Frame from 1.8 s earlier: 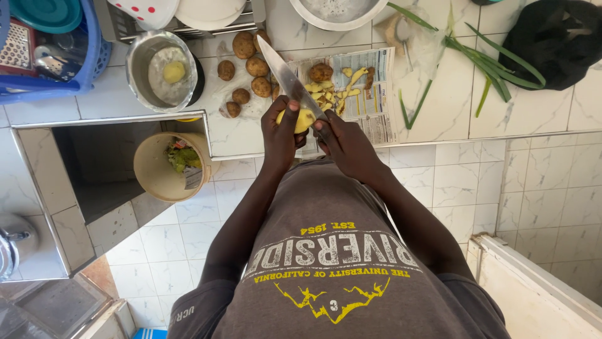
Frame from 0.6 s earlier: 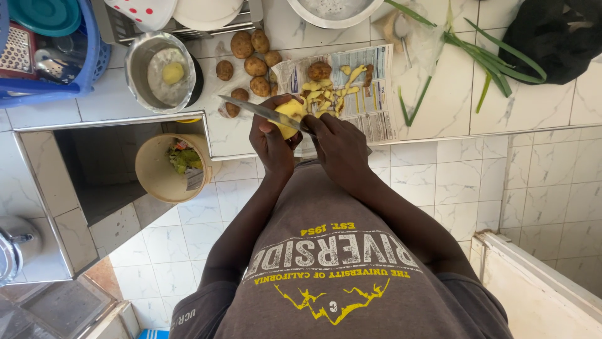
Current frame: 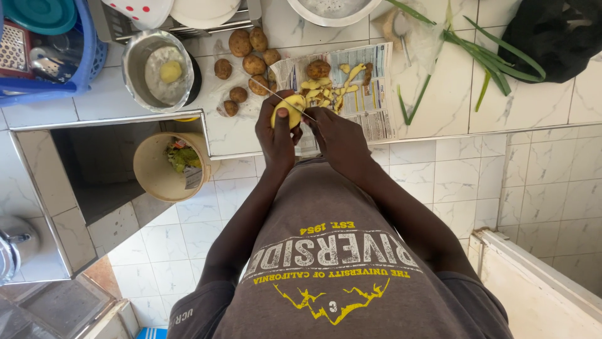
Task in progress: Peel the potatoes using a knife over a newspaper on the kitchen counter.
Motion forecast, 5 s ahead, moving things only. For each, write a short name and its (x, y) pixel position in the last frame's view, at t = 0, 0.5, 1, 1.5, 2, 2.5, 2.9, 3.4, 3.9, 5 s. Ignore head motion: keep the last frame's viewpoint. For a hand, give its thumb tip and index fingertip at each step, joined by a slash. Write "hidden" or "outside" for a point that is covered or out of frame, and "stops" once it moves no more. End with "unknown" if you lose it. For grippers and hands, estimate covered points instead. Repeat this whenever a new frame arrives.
large kitchen knife: (296, 109) (325, 70) (337, 85) (343, 85) (326, 84) (318, 103) (317, 104) (313, 110) (322, 101) (367, 95)
peeled yellow potato: (289, 111) (292, 104) (285, 104) (295, 118) (302, 121) (301, 122) (300, 121) (300, 125) (290, 120) (170, 91)
left hand: (277, 109)/(289, 93) (271, 97)/(292, 88) (295, 103)/(287, 87) (284, 104)/(298, 103) (282, 112)/(304, 111) (314, 127)/(296, 112) (314, 123)/(296, 113) (312, 124)/(293, 119) (305, 121)/(279, 114) (241, 67)/(227, 55)
right hand: (311, 122)/(307, 112) (318, 103)/(318, 98) (336, 101)/(339, 87) (332, 111)/(338, 101) (312, 119)/(324, 102) (310, 127)/(315, 125) (312, 131)/(310, 129) (305, 128)/(320, 147) (315, 117)/(327, 146) (356, 112)/(365, 110)

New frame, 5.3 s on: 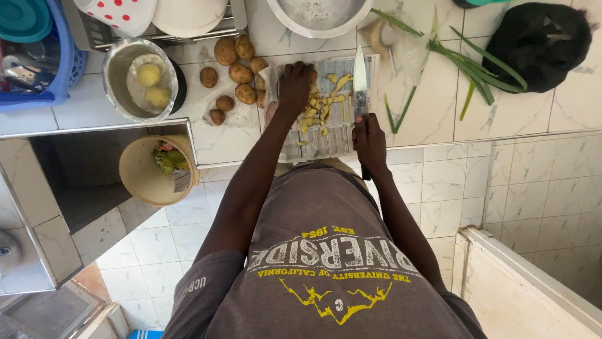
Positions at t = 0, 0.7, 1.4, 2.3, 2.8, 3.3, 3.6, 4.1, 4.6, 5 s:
large kitchen knife: (361, 104) (302, 116) (287, 118) (289, 113) (281, 113) (300, 101) (292, 103) (288, 107) (292, 99) (295, 97)
brown potato: (309, 75) (279, 153) (272, 167) (283, 153) (282, 142) (275, 183) (278, 172) (281, 175) (285, 159) (284, 160)
left hand: (307, 87)/(310, 69) (287, 130)/(302, 120) (286, 115)/(296, 119) (291, 109)/(298, 110) (287, 110)/(292, 106) (283, 106)/(293, 109) (285, 105)/(297, 104) (289, 104)/(295, 100) (279, 98)/(292, 92) (275, 97)/(292, 92)
right hand: (359, 118)/(356, 126) (292, 151)/(302, 123) (289, 139)/(295, 119) (291, 139)/(298, 124) (291, 138)/(301, 122) (288, 136)/(302, 118) (285, 136)/(303, 116) (292, 132)/(304, 122) (293, 126)/(308, 112) (292, 128)/(310, 110)

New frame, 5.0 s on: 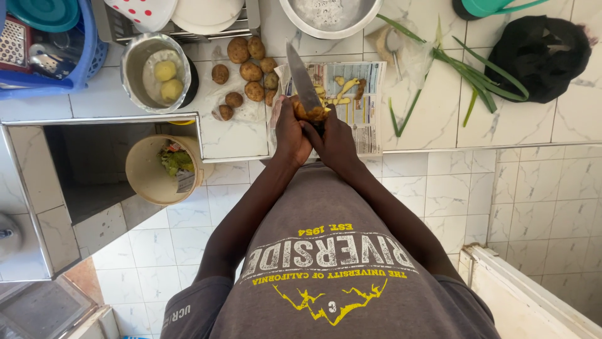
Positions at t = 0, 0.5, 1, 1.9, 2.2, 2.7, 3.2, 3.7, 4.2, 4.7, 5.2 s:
large kitchen knife: (308, 94) (311, 89) (308, 92) (306, 95) (304, 102) (310, 98) (306, 103) (303, 100) (321, 84) (302, 107) (295, 113)
brown potato: (308, 109) (304, 107) (306, 113) (308, 110) (305, 117) (298, 111) (299, 114) (305, 116) (278, 114) (295, 127) (296, 130)
left hand: (288, 94)/(304, 91) (275, 97)/(296, 100) (286, 95)/(304, 95) (280, 95)/(303, 87) (294, 93)/(310, 93) (277, 93)/(299, 93) (280, 94)/(301, 92) (289, 100)/(299, 96) (257, 97)/(283, 90) (290, 99)/(299, 105) (293, 109)/(301, 110)
right hand: (303, 123)/(321, 108) (309, 115)/(318, 125) (307, 123)/(320, 130) (306, 114)/(314, 125) (302, 130)/(315, 136) (298, 128)/(317, 131) (298, 129)/(313, 129) (303, 124)/(312, 107) (298, 122)/(320, 100) (297, 136)/(300, 117) (294, 140)/(303, 118)

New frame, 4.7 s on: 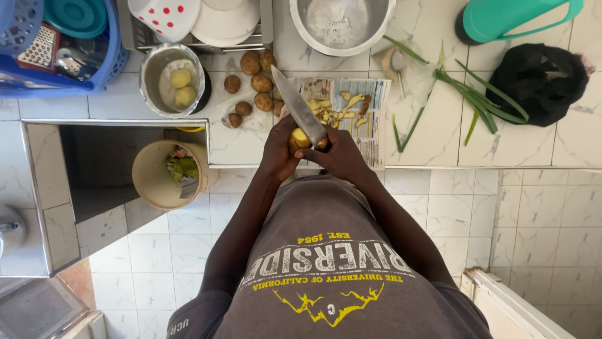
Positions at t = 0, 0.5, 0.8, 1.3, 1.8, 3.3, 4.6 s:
large kitchen knife: (308, 121) (301, 126) (295, 130) (304, 119) (307, 115) (314, 109) (296, 122)
brown potato: (300, 139) (301, 142) (305, 141) (303, 137) (299, 133) (291, 129) (298, 137)
left hand: (297, 112)/(305, 119) (300, 122)/(307, 124) (301, 119)/(306, 121) (301, 108)/(314, 116) (288, 108)/(307, 111) (272, 108)/(297, 111) (294, 113)/(304, 117)
right hand: (302, 148)/(306, 130) (299, 152)/(309, 132) (300, 150)/(310, 134) (297, 152)/(318, 127) (299, 146)/(313, 129) (306, 144)/(313, 129) (297, 148)/(306, 131)

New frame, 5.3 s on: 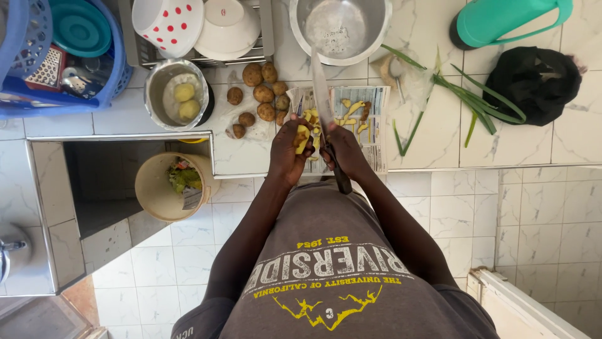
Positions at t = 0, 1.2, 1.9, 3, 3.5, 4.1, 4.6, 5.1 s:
large kitchen knife: (325, 113) (306, 130) (293, 136) (300, 130) (323, 115) (323, 117) (312, 118) (310, 125)
brown potato: (301, 138) (308, 151) (305, 153) (304, 151) (295, 138) (299, 134) (295, 142) (301, 145)
left hand: (293, 117)/(306, 123) (306, 130)/(316, 130) (297, 127)/(306, 128) (298, 127)/(308, 128) (288, 116)/(298, 123) (283, 121)/(302, 115) (281, 143)/(300, 129) (299, 149)/(306, 138)
right hand: (334, 122)/(321, 149) (310, 152)/(314, 151) (302, 154)/(313, 156) (304, 159)/(316, 158) (320, 139)/(325, 130) (305, 149)/(320, 135) (304, 152)/(311, 130) (309, 154)/(315, 137)

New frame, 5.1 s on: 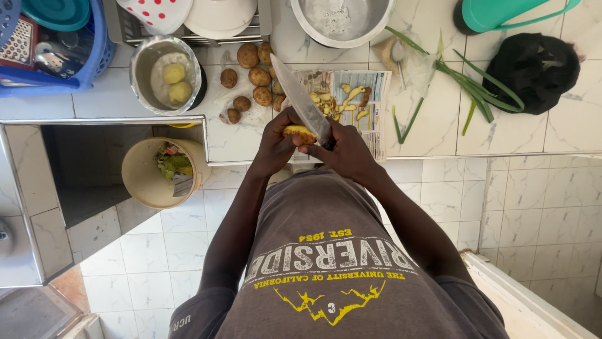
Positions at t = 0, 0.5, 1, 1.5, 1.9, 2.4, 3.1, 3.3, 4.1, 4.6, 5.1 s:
large kitchen knife: (309, 113) (309, 103) (304, 101) (296, 104) (297, 100) (299, 100) (308, 94) (305, 96) (296, 103) (303, 98) (300, 103)
brown potato: (299, 135) (300, 125) (299, 124) (302, 118) (300, 118) (302, 117) (298, 119) (299, 120) (302, 124) (295, 117) (296, 122)
left hand: (297, 138)/(304, 127) (301, 115)/(312, 109) (276, 104)/(305, 93) (271, 102)/(304, 89) (277, 101)/(298, 90) (280, 94)/(297, 90) (289, 103)/(304, 97) (293, 102)/(308, 102) (302, 109)/(309, 103) (290, 101)/(296, 97) (291, 100)/(301, 99)
right hand: (307, 143)/(313, 125) (304, 135)/(325, 108) (296, 136)/(324, 104) (300, 130)/(311, 103) (298, 127)/(313, 111) (300, 125)/(311, 115) (295, 129)/(309, 118) (298, 131)/(309, 123) (296, 130)/(311, 113) (305, 125)/(313, 135) (296, 130)/(312, 133)

